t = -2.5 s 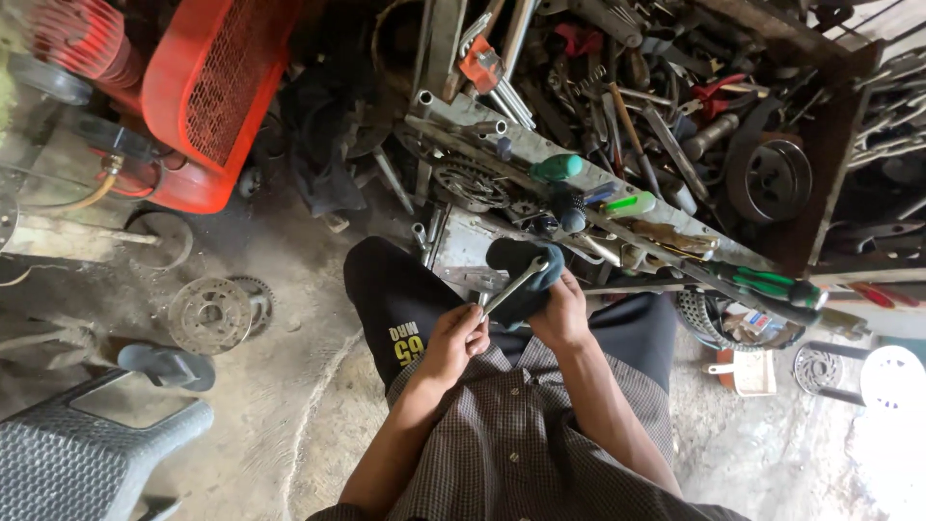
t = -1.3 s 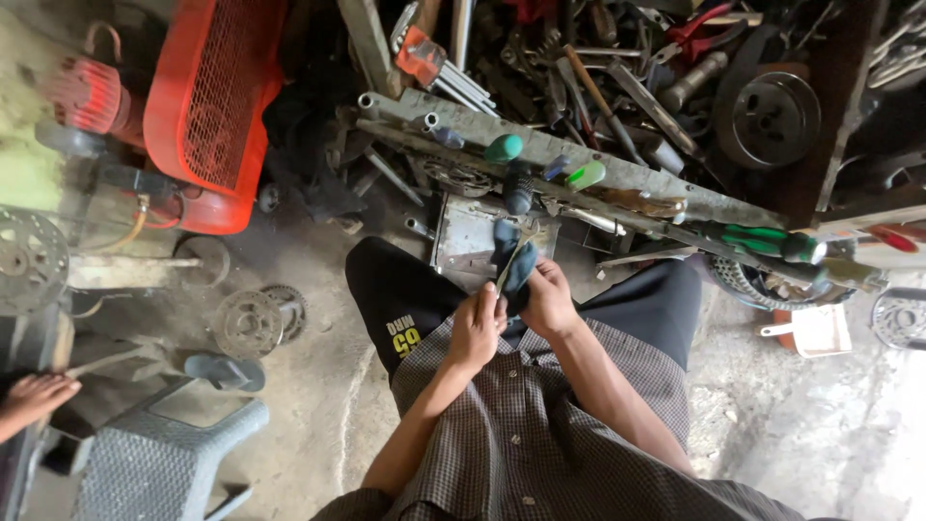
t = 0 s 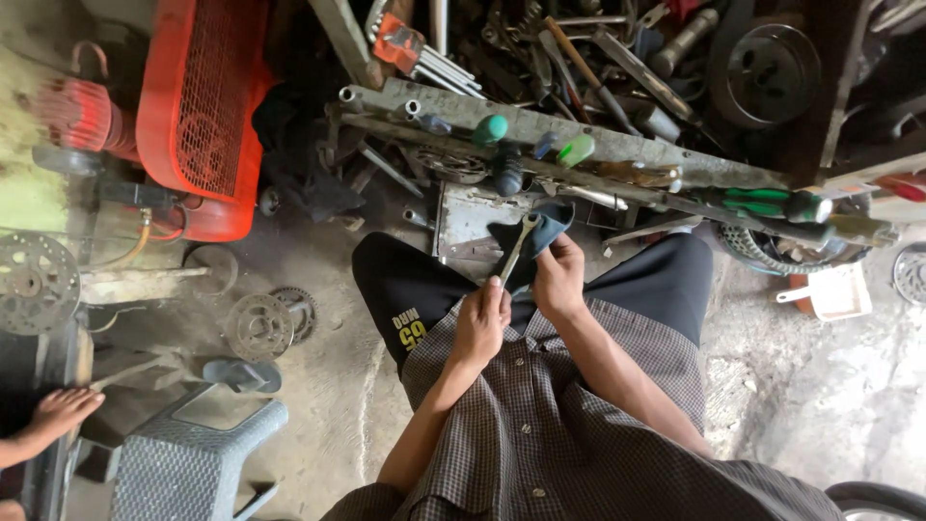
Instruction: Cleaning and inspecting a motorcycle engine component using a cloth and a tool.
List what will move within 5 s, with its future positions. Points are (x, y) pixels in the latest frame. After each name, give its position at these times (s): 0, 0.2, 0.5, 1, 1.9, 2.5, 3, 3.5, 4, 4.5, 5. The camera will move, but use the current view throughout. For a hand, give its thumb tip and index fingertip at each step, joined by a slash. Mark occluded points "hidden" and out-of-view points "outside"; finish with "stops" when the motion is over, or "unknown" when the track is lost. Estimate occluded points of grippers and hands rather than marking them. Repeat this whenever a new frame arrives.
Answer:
silver combination wrench: (511, 260) (506, 266) (490, 274) (487, 287) (477, 287) (479, 268) (475, 259) (476, 248) (481, 262) (474, 248) (461, 263)
dark blue cloth: (534, 236) (526, 249) (509, 259) (507, 265) (484, 270) (509, 272) (484, 249) (473, 240) (484, 237) (476, 238) (485, 274)
left hand: (493, 279)/(500, 313) (491, 286)/(496, 318) (473, 294)/(478, 314) (474, 302)/(475, 314) (452, 304)/(466, 332) (464, 290)/(469, 320) (455, 268)/(453, 306) (463, 261)/(470, 292) (475, 270)/(490, 289) (486, 272)/(483, 286) (434, 246)/(439, 236)
right hand: (538, 235)/(527, 230) (534, 236)/(524, 233) (530, 242)/(520, 234) (541, 240)/(514, 235) (509, 262)/(495, 247) (534, 237)/(507, 240) (503, 242)/(488, 244) (487, 238)/(470, 249) (489, 235)/(476, 238) (487, 241)/(473, 244) (486, 280)/(480, 279)

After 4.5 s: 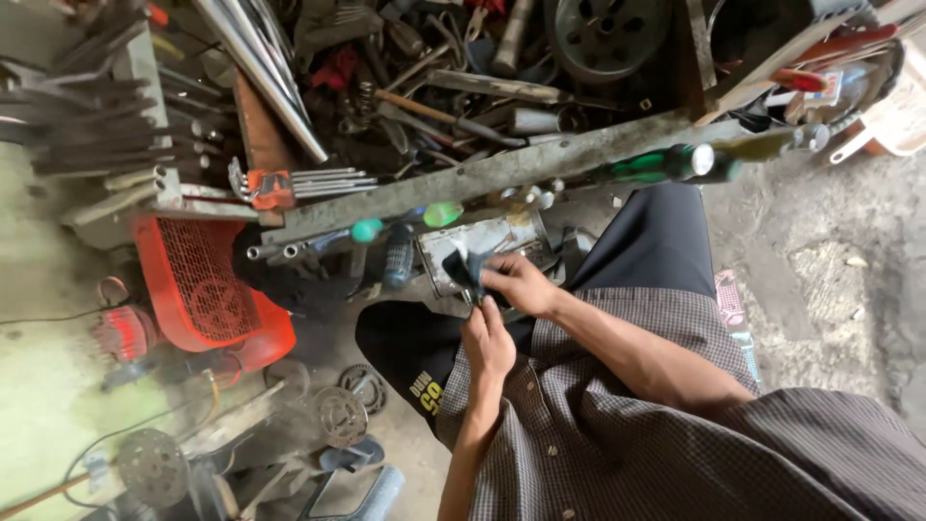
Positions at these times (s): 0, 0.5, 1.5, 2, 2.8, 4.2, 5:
silver combination wrench: (472, 282) (467, 300) (459, 317) (469, 304) (462, 308) (484, 293) (505, 302)
dark blue cloth: (469, 272) (495, 298) (505, 330) (496, 314) (495, 312) (483, 304) (502, 294)
left hand: (491, 298)/(499, 309) (434, 300)/(435, 288) (426, 304)/(422, 295) (475, 308)/(476, 299) (465, 308)/(466, 300) (474, 314)/(476, 316) (488, 329)/(498, 341)
right hand: (479, 272)/(470, 278) (498, 303)/(494, 303) (498, 327)/(497, 339) (499, 314)/(496, 310) (495, 313)/(498, 316) (491, 308)/(478, 308) (517, 262)/(498, 271)

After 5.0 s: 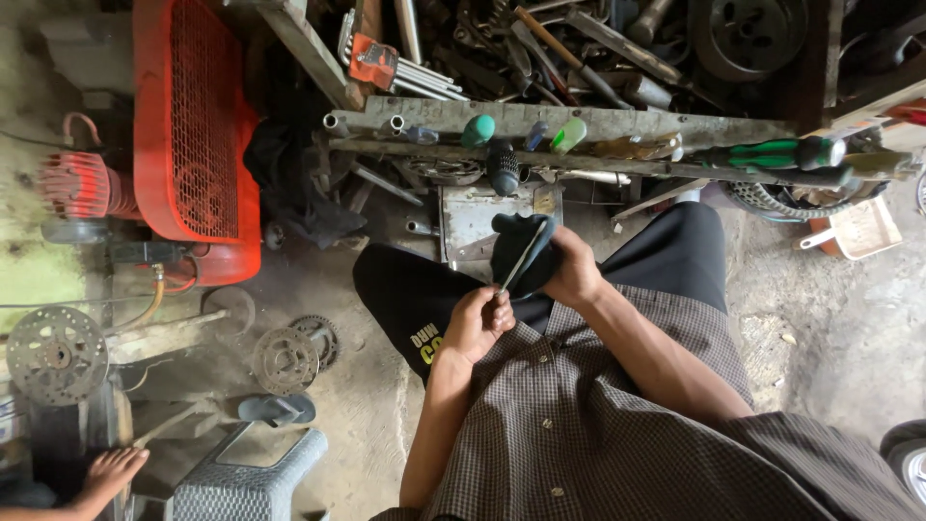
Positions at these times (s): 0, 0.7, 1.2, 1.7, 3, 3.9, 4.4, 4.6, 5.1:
silver combination wrench: (518, 265) (519, 267) (509, 276) (507, 265) (513, 257) (503, 257) (493, 260) (503, 254) (508, 262)
dark blue cloth: (525, 252) (562, 230) (523, 247) (535, 252) (522, 237) (499, 246) (509, 251) stops
left hand: (494, 288)/(500, 303) (496, 285)/(501, 314) (482, 282)/(481, 314) (490, 282)/(506, 311) (492, 274)/(495, 311) (508, 277)/(512, 309) (491, 275)/(504, 287) (494, 281)/(509, 291) (494, 283)/(510, 301)
right hand: (551, 223)/(528, 228) (589, 199)/(571, 200) (549, 241)/(537, 235) (561, 217)/(534, 226) (540, 221)/(529, 228) (515, 226)/(502, 233) (516, 233)/(501, 239) (531, 221)/(519, 232) (529, 234)/(514, 239)

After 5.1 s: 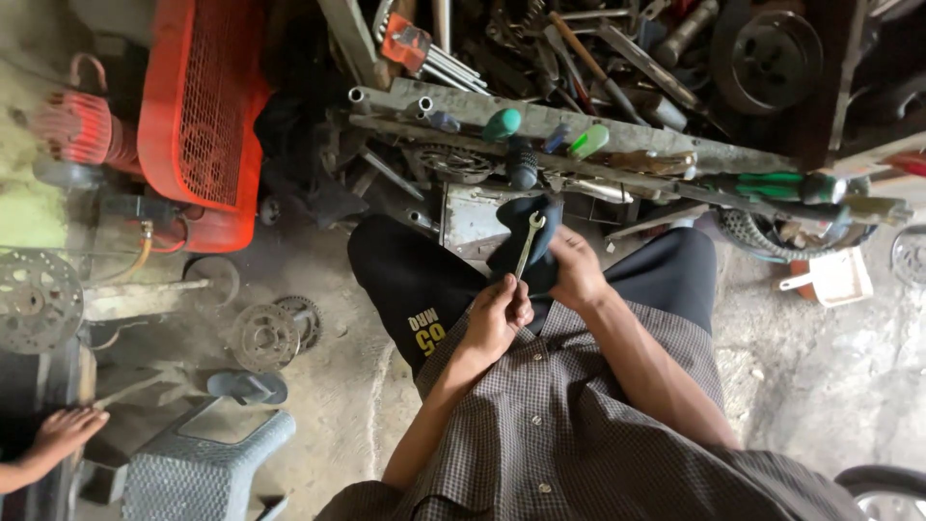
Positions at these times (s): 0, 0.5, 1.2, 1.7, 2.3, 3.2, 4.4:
silver combination wrench: (524, 256) (523, 261) (528, 260) (521, 246) (539, 243) (539, 255) (488, 251)
dark blue cloth: (528, 242) (523, 248) (524, 248) (516, 245) (536, 235) (529, 257) (519, 265)
left hand: (507, 276)/(520, 295) (521, 280)/(531, 305) (527, 277)/(532, 301) (517, 264)/(524, 280) (534, 267)/(535, 279) (508, 272)/(528, 287) (481, 245)/(479, 236)
right hand: (548, 231)/(534, 235) (540, 234)/(528, 236) (548, 230)/(534, 239) (532, 240)/(519, 247) (555, 222)/(543, 232) (546, 237)/(537, 241) (523, 271)/(512, 266)

